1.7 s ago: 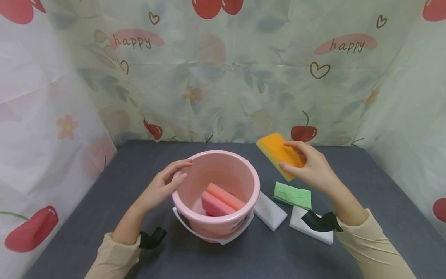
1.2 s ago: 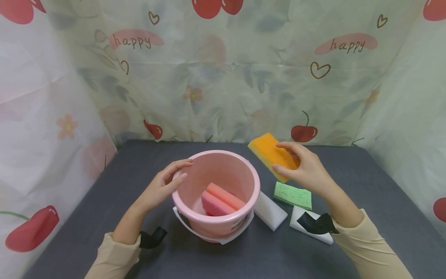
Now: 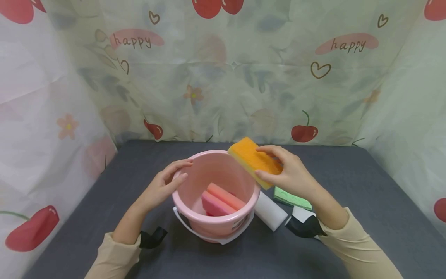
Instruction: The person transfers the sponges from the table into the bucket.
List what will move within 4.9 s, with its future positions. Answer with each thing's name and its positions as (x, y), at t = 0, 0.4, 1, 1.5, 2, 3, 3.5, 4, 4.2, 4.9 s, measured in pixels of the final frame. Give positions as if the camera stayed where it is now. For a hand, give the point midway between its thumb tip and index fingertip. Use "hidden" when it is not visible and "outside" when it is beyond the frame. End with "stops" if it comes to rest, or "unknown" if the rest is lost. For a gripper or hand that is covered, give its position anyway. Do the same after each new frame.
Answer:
orange and yellow sponge: (254, 162) (248, 163) (238, 165) (231, 168) (225, 169) (221, 171) (224, 182) stops
right hand: (255, 161) (249, 162) (240, 164) (233, 166) (228, 167) (224, 167) (226, 167) (237, 166) (244, 166) (267, 167)

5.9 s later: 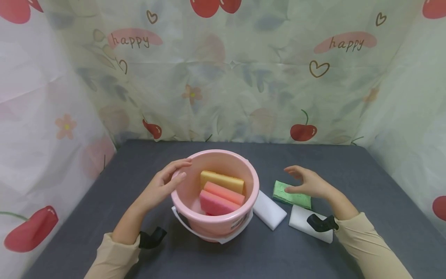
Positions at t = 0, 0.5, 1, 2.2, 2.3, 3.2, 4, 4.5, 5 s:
green sponge: (292, 195) (292, 195) (292, 194) (291, 186) (291, 185) (287, 178) (285, 171) (283, 168) (281, 164)
right hand: (282, 179) (283, 186) (283, 189) (283, 179) (283, 178) (283, 172) (279, 166) (279, 162) (277, 160)

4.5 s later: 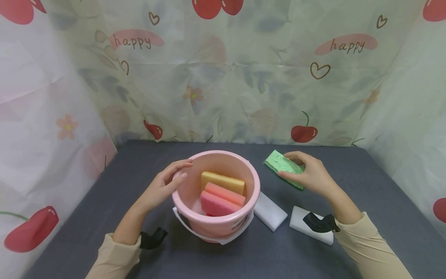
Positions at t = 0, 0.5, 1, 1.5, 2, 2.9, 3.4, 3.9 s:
green sponge: (285, 169) (283, 165) (280, 163) (276, 161) (272, 160) (253, 165) (245, 167) (237, 170)
right hand: (279, 164) (278, 161) (274, 159) (270, 157) (266, 157) (248, 162) (240, 165) (232, 168)

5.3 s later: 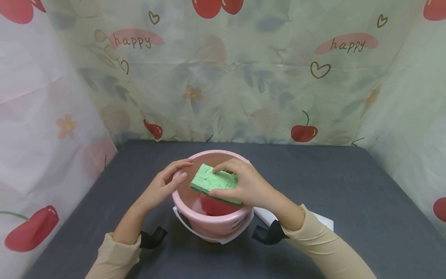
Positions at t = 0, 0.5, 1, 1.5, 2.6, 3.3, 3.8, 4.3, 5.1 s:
green sponge: (216, 184) (213, 188) (211, 191) (209, 199) (203, 207) stops
white sponge: (266, 216) (266, 216) (266, 216) (266, 216) (266, 216) (266, 216) (266, 216) (266, 216) (269, 207)
right hand: (212, 182) (209, 187) (207, 189) (205, 191) (235, 177) (265, 171) (265, 187) (265, 199) (264, 207)

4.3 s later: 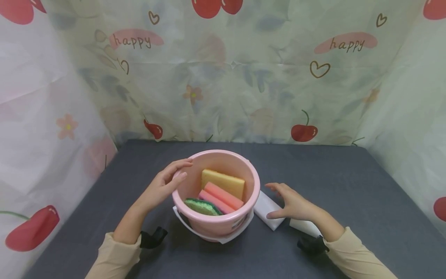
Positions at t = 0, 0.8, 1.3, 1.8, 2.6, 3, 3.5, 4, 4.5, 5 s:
white sponge: (268, 210) (268, 206) (268, 202) (269, 196) (271, 182) (271, 175) (271, 167) (270, 159) (268, 156) (263, 152)
right hand: (265, 199) (264, 207) (264, 202) (266, 197) (268, 185) (268, 178) (271, 171) (272, 165) (270, 164) (266, 163)

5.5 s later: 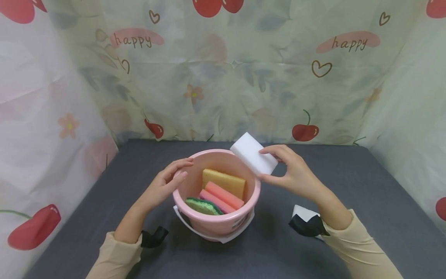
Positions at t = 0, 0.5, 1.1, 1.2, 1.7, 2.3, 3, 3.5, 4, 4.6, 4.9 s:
white sponge: (254, 156) (246, 158) (235, 163) (232, 164) (225, 168) (222, 171) (226, 180) stops
right hand: (260, 165) (251, 167) (242, 170) (240, 172) (233, 175) (229, 176) (236, 173) (260, 169) (273, 174) (287, 188) (288, 197)

